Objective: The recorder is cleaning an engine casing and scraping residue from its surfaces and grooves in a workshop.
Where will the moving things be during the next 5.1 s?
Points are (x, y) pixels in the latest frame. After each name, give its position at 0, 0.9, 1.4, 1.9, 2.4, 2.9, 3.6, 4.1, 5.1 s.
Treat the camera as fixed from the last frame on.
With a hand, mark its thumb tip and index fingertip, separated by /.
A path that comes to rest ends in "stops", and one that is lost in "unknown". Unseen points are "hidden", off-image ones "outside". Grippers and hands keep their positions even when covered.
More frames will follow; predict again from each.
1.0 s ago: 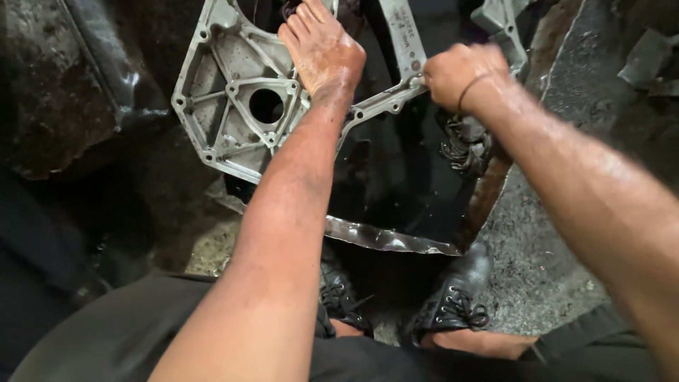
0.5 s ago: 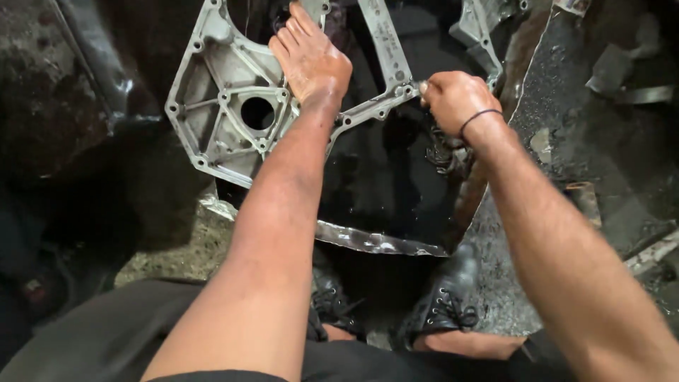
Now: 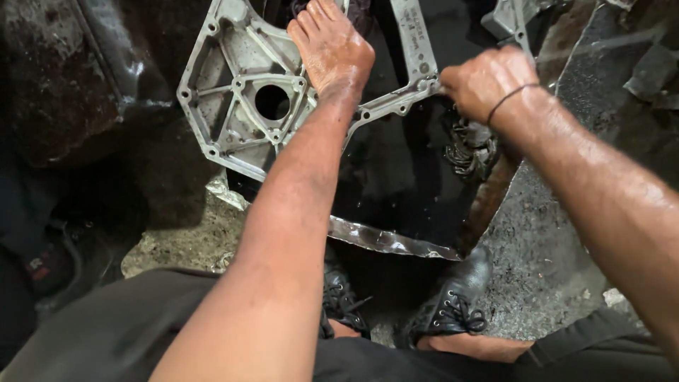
aluminium engine casing: (324, 62) (327, 55) (328, 58) (331, 51) (332, 58) (336, 53) (328, 53) (332, 55) (334, 53)
thin metal scraper blade: (552, 55) hidden hidden hidden hidden (592, 164) (497, 218) (453, 243) (448, 230)
right hand: (445, 85)/(449, 88) (444, 81)/(450, 88) (432, 88)/(437, 94) (464, 77)/(458, 95) (436, 81)/(440, 84) (502, 74)/(492, 92) (467, 82)/(466, 95) (407, 148)/(407, 157) (396, 154)/(420, 110)

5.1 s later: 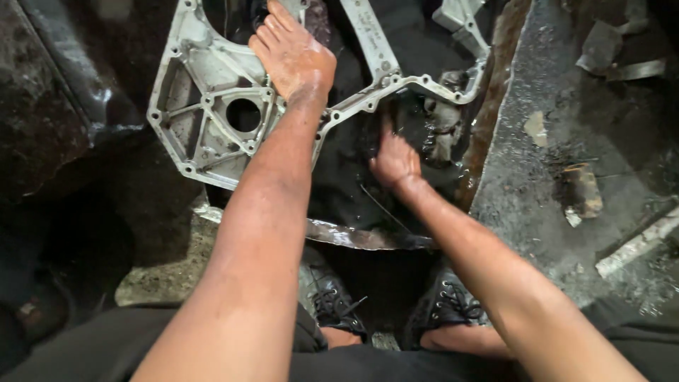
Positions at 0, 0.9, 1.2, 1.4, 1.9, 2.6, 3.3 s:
small dark scrubbing rag: hidden hidden hidden hidden hidden (422, 119) (442, 104)
left hand: (305, 40)/outside (305, 43)/(264, 1) (306, 44)/(286, 27) (309, 45)/(289, 32) (306, 43)/(285, 26) (302, 47)/(275, 21) (303, 31)/(285, 9)
right hand: (371, 158)/(388, 114) (367, 142)/(372, 130) (382, 192)/(390, 145) (393, 208)/(386, 168) (384, 209)/(368, 196) (428, 95)/(431, 93) (432, 105)/(450, 96)

